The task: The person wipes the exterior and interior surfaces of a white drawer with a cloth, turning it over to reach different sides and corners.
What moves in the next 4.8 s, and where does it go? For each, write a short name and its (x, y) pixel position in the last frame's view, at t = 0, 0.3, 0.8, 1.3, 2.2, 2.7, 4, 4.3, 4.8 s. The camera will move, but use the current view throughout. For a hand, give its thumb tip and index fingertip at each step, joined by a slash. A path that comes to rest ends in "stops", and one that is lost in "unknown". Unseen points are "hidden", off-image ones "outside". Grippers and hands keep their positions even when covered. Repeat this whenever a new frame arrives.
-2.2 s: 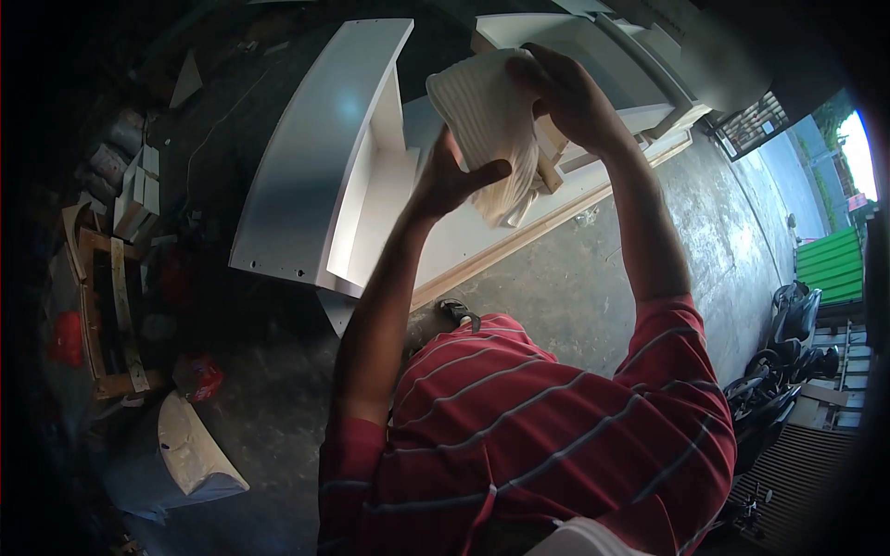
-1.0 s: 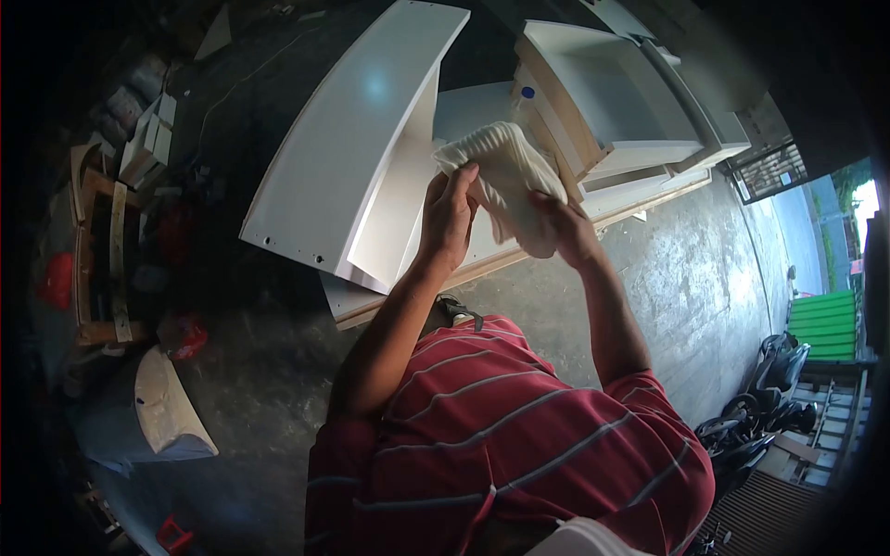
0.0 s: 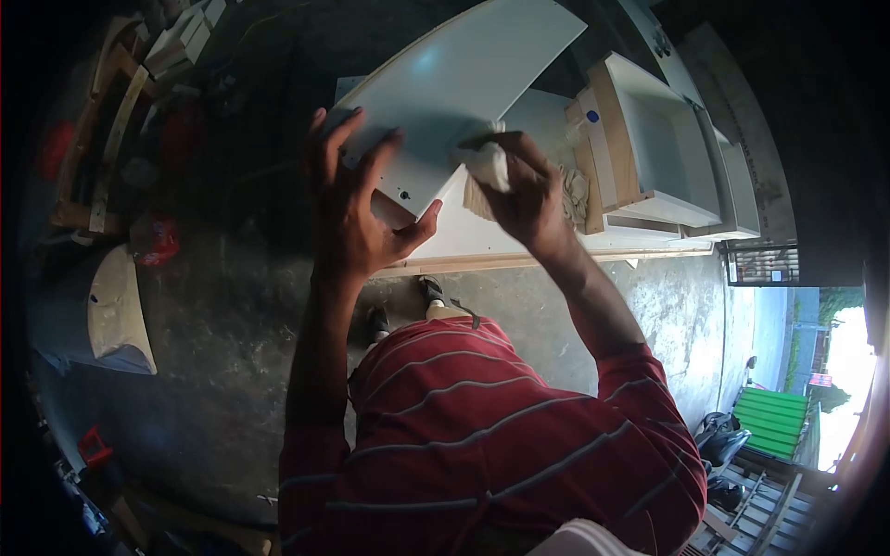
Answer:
cream ribbed cloth: (485, 170) (485, 166) (495, 157) (495, 150) (502, 137) (509, 143) (464, 204) (460, 206) (468, 182)
right hand: (478, 155)/(475, 132) (478, 151)/(473, 133) (486, 141)/(483, 133) (492, 140)/(481, 124) (499, 134)/(486, 122) (510, 132)/(489, 117) (460, 199)/(444, 186) (458, 201)/(442, 188) (476, 190)/(453, 173)

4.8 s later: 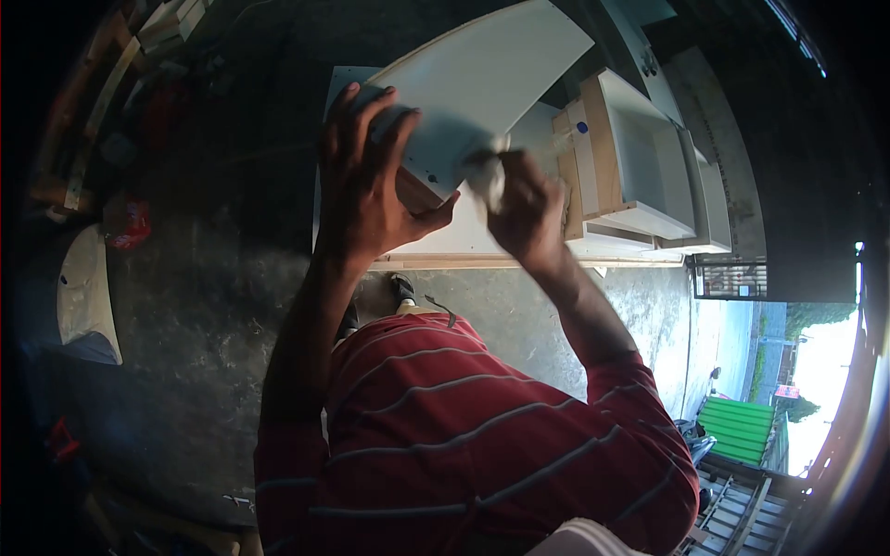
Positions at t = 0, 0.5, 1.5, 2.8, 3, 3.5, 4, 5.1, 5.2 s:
cream ribbed cloth: (485, 174) (472, 197) (462, 212) (462, 196) (477, 170) (473, 202) (462, 208) (470, 199) (471, 197)
left hand: (445, 191)/(420, 109) (447, 193)/(417, 106) (450, 190)/(418, 105) (452, 194)/(422, 109) (449, 196)/(422, 107) (454, 200)/(424, 111) (463, 200)/(425, 111) stops
right hand: (490, 183)/(474, 164) (484, 194)/(468, 180) (477, 216)/(460, 187) (461, 196)/(453, 170) (468, 179)/(461, 168) (470, 185)/(472, 162) (462, 183)/(483, 177) (477, 191)/(468, 180) (476, 194)/(465, 184)

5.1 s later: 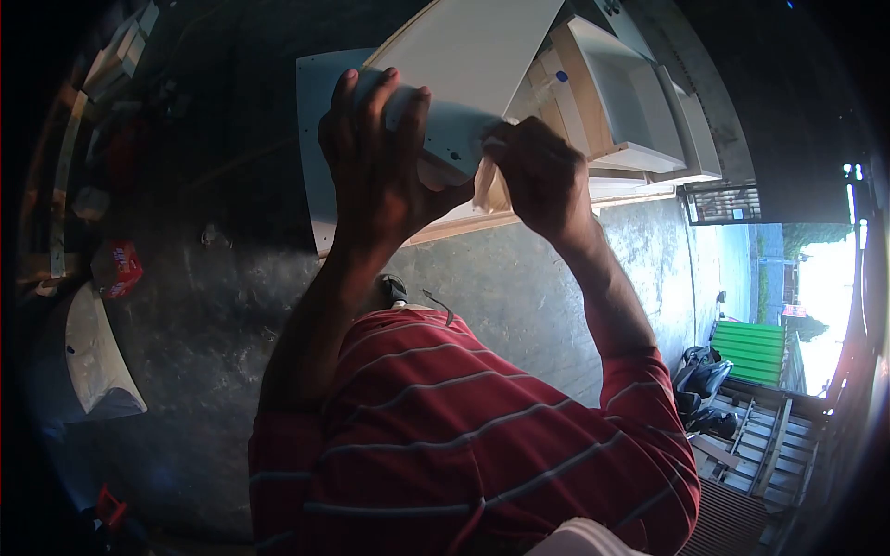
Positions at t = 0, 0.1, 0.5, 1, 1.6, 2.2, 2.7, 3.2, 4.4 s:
right hand: (491, 160)/(482, 150) (491, 163)/(480, 155) (497, 153)/(488, 147) (499, 156)/(484, 152) (487, 167)/(479, 167) (498, 151)/(480, 143) (482, 172)/(474, 167) (489, 167)/(475, 156) (494, 168)/(481, 162)

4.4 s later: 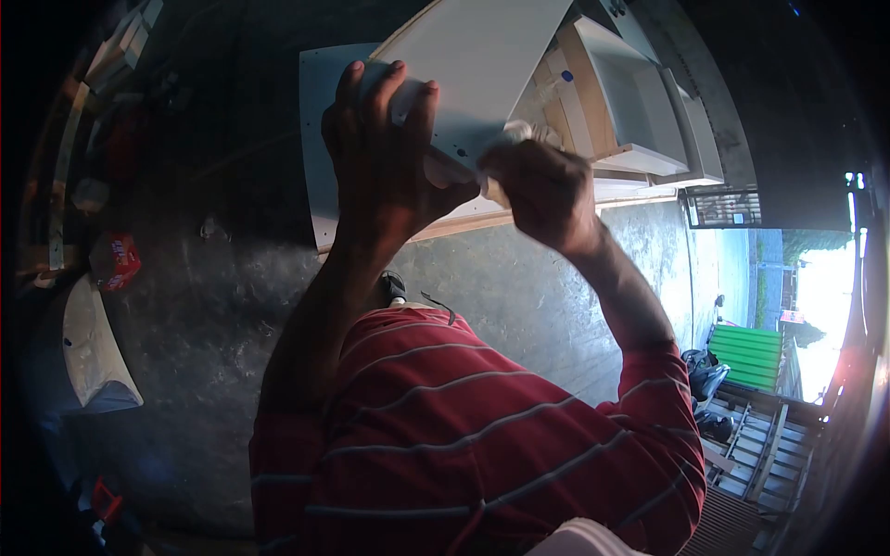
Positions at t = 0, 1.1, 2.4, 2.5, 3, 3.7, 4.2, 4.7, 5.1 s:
cream ribbed cloth: (501, 156) (548, 152) (512, 125) (505, 133) (496, 144) (500, 145) (503, 134) (516, 126) (510, 141)
right hand: (500, 167)/(487, 159) (613, 78)/(584, 68) (485, 150)/(498, 147) (478, 153)/(494, 154) (479, 152)/(495, 137) (483, 158)/(497, 145) (490, 156)/(506, 143) (495, 156)/(496, 137) (488, 159)/(496, 137)

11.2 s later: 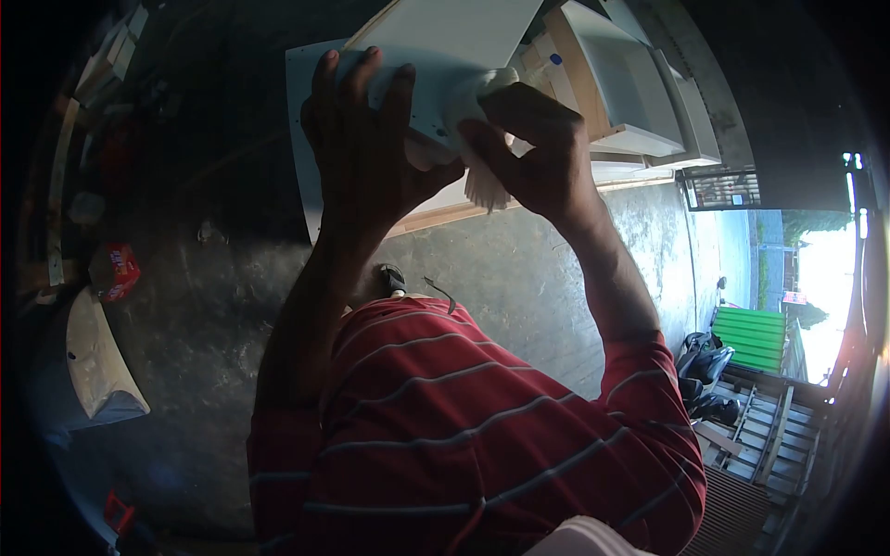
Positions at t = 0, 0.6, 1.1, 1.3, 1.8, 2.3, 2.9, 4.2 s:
cream ribbed cloth: (477, 118) (473, 123) (479, 113) (474, 108) (487, 97) (486, 102) (475, 108) (501, 49)
right hand: (464, 143)/(470, 118) (462, 143)/(469, 118) (470, 130)/(473, 108) (472, 131)/(473, 110) (472, 139)/(471, 114) (464, 148)/(464, 123) (458, 145)/(461, 115) (471, 89)/(478, 72)

